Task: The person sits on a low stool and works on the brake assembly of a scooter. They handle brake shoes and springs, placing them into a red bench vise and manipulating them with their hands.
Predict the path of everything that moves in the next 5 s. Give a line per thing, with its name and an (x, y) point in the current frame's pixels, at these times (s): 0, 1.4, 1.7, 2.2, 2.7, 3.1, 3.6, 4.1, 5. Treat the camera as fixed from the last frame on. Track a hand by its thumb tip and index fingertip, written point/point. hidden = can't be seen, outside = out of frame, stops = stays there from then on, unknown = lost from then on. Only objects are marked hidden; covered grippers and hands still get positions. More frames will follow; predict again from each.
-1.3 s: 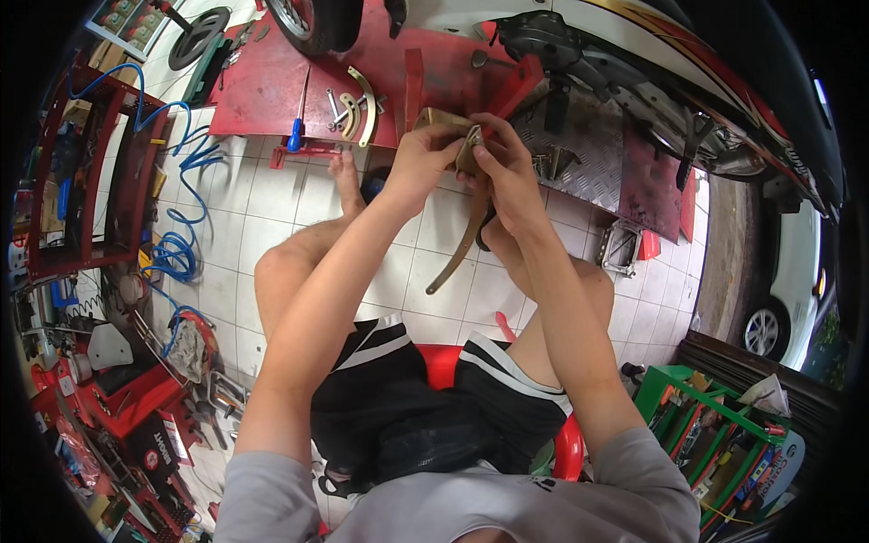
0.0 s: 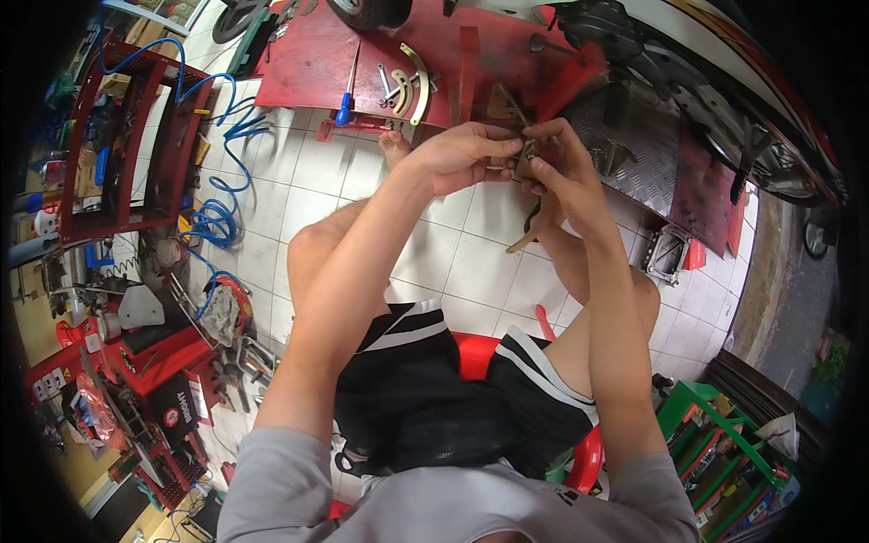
long curved brass strip: (532, 221) (550, 230) (546, 228) (549, 231) (554, 235) (546, 234) hidden hidden (524, 225)
brass bracket with bent ends: (513, 125) (514, 139) (512, 135) (502, 138) (505, 134) (496, 132) (486, 134) (491, 132) (501, 127)
left hand: (520, 138)/(529, 146) (509, 131)/(516, 142) (508, 135)/(512, 144) (501, 139)/(508, 146) (501, 138)/(508, 144) (486, 138)/(494, 130) (465, 139)/(475, 138) (478, 142)/(483, 133) (506, 141)/(510, 154)
right hand: (532, 162)/(528, 138) (519, 159)/(518, 139) (521, 159)/(521, 141) (514, 164)/(511, 145) (513, 163)/(509, 143) (504, 158)/(505, 139) (486, 171)/(492, 138) (492, 161)/(494, 137) (517, 166)/(517, 146)

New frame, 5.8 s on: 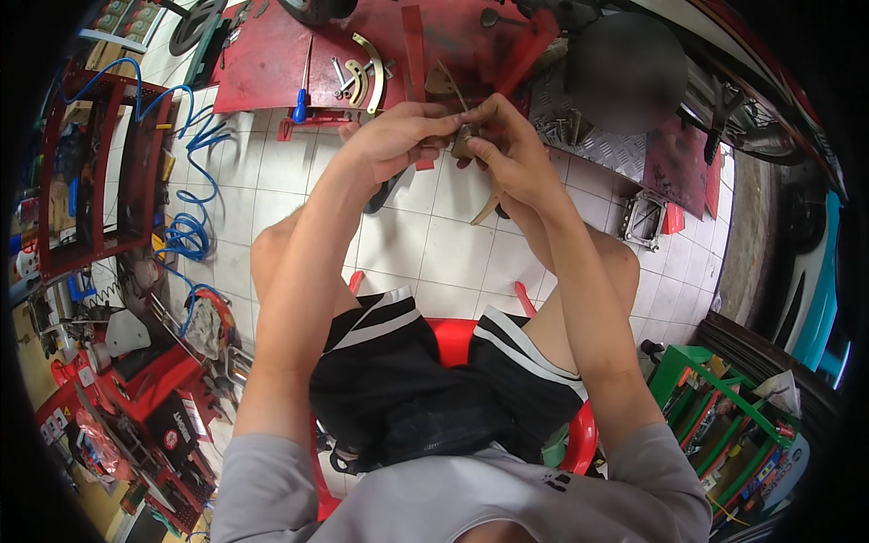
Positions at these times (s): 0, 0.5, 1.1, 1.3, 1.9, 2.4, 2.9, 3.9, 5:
long curved brass strip: (489, 204) (491, 203) (491, 205) (491, 206) (492, 207) (503, 203) (512, 202) (531, 198) (503, 211)
brass bracket with bent ends: (459, 109) (459, 108) (460, 109) (462, 109) (459, 108) (466, 109) (486, 94) (495, 114) (478, 137)
left hand: (458, 118)/(464, 124) (462, 120)/(468, 122) (462, 121)/(469, 121) (460, 118)/(471, 120) (459, 116)/(467, 119) (446, 165)/(437, 171) (499, 163)/(498, 166) (478, 107)/(487, 96) (475, 128)/(488, 108)
right hand: (470, 145)/(470, 122) (474, 142)/(473, 121) (474, 144)/(472, 123) (475, 141)/(474, 120) (473, 141)/(470, 121) (470, 131)/(471, 112) (476, 119)/(482, 96) (503, 112)/(499, 96) (478, 126)/(477, 104)

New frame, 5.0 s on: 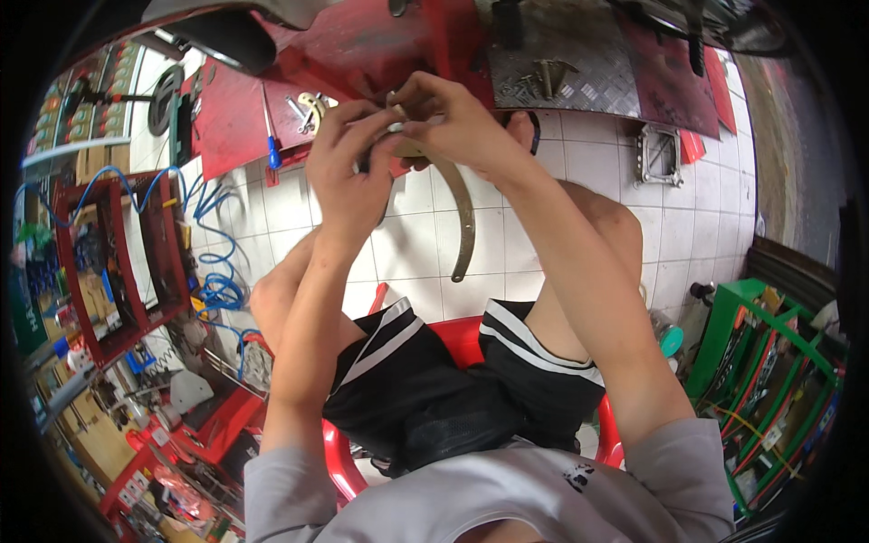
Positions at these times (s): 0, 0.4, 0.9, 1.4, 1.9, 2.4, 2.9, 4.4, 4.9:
long curved brass strip: (460, 206) (500, 198) (573, 226) (493, 187) (445, 184) (460, 166) (430, 157) (303, 114) (340, 117)
brass bracket with bent ends: (402, 143) (414, 110) (460, 74) (401, 86) (350, 97) (279, 145) (294, 118) (280, 121) (280, 121)
left hand: (390, 138)/(390, 114) (400, 160)/(400, 153) (504, 97)/(504, 102) (303, 103)/(316, 104) (329, 89)/(337, 122) (260, 142)/(266, 164) (291, 123)/(295, 119) (296, 141)/(287, 158) (319, 113)/(312, 117)
right hand: (403, 130)/(395, 107) (407, 114)/(401, 87) (419, 89)/(410, 68) (433, 83)/(417, 59) (432, 79)/(413, 48) (440, 112)/(436, 116) (435, 128)/(428, 122) (407, 158)/(403, 147) (419, 190)/(413, 180)

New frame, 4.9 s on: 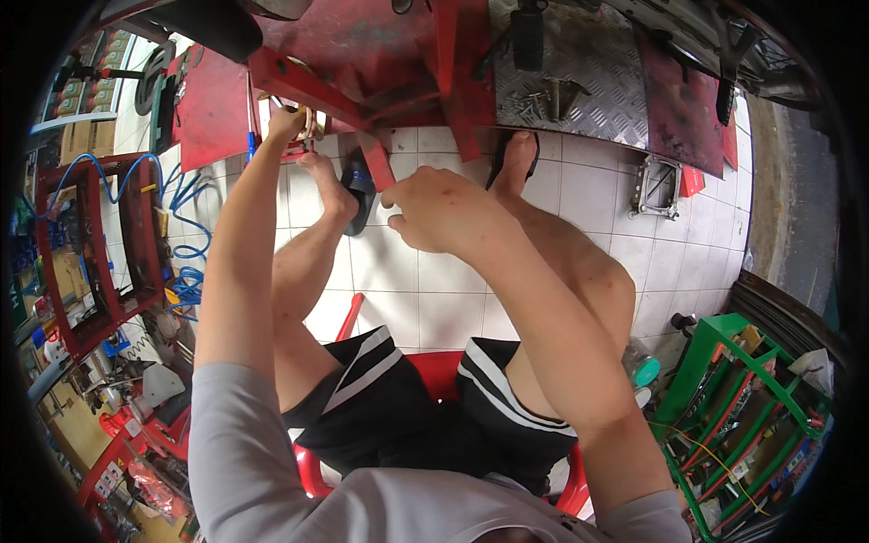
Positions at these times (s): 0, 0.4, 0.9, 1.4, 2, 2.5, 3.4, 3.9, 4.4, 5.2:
long curved brass strip: (307, 122) (280, 112) stops
red metal stand with two uprights: (407, 103) (407, 103) (407, 103) (376, 95) stops
left hand: (285, 116)/(278, 119) (251, 97)/(254, 90) (281, 110)/(262, 98) (279, 64)/(262, 72) (457, 299)/(438, 279) (423, 273)/(402, 257) (428, 270)/(411, 255) (430, 270)/(412, 253) stops
right hand: (391, 228)/(384, 212) (386, 225)/(376, 209) (444, 80)/(458, 40) (409, 90)/(432, 25) (415, 218)/(399, 199) (415, 221)/(394, 207) (412, 216)/(402, 201) stops

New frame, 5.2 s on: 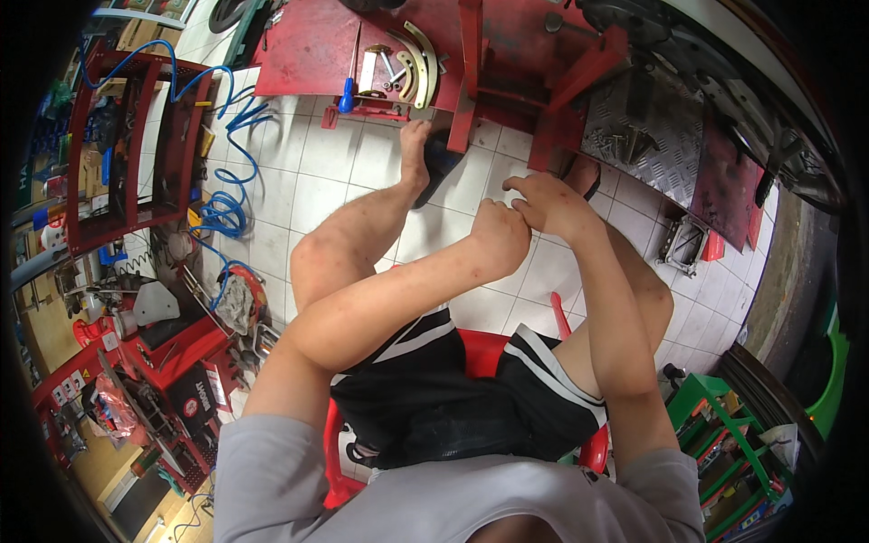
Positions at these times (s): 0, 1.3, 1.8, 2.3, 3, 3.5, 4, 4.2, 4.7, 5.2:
large threaded screw with end plate: (637, 145) (637, 145) (637, 145) (637, 145) (637, 145) (636, 144) (707, 139) (700, 107) (663, 78) (662, 65)
left hand: (515, 253)/(507, 229) (514, 256)/(507, 233) (525, 269)/(526, 238) (508, 171)/(495, 154) (579, 235)/(574, 218) (559, 225)/(563, 206) (595, 104)/(582, 95) (602, 54)/(593, 43) (588, 56)/(575, 39) (592, 57)/(584, 33)
right hand: (519, 205)/(512, 189) (516, 202)/(510, 187) (508, 203)/(497, 185) (553, 142)/(542, 134) (636, 146)/(640, 133) (645, 141)/(651, 137) (715, 142)/(713, 138) (705, 114)/(704, 109) (660, 90)/(664, 91) (660, 88)/(664, 74)

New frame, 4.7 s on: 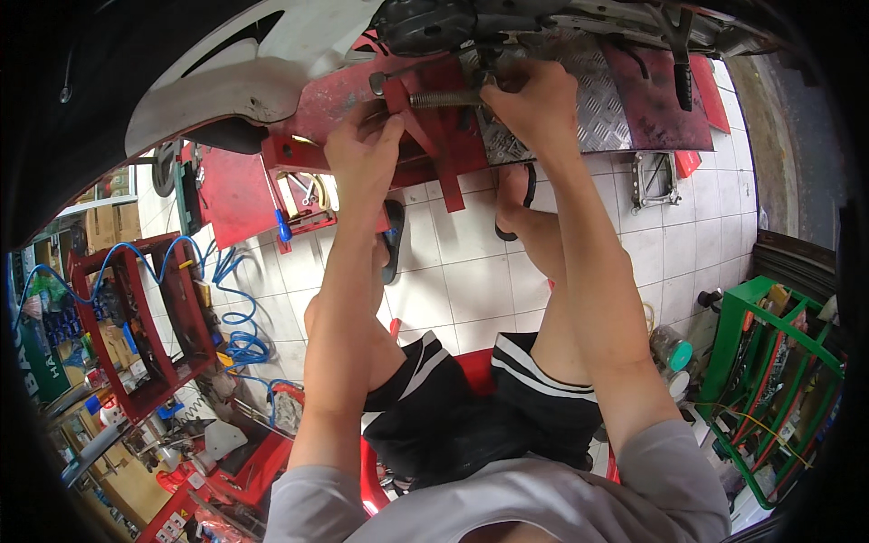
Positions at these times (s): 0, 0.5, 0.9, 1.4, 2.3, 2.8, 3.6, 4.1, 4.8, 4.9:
large threaded screw with end plate: (455, 98) (445, 87) (442, 91) (449, 89) (450, 93) (445, 95) (446, 94) (446, 95) (455, 78) (460, 78)
left hand: (397, 117)/(386, 103) (400, 116)/(385, 95) (402, 116)/(388, 95) (415, 112)/(386, 80) (431, 107)/(425, 84) (430, 106)/(422, 82) (418, 115)/(388, 67) (419, 116)/(389, 66) (432, 103)/(394, 62) (434, 103)/(395, 61)
right hand: (489, 88)/(499, 80) (485, 88)/(487, 65) (488, 85)/(489, 66) (482, 60)/(483, 67) (480, 90)/(469, 65) (479, 73)/(472, 84) (488, 84)/(488, 100) (495, 69)/(493, 43) (484, 69)/(488, 57) (490, 67)/(493, 61)

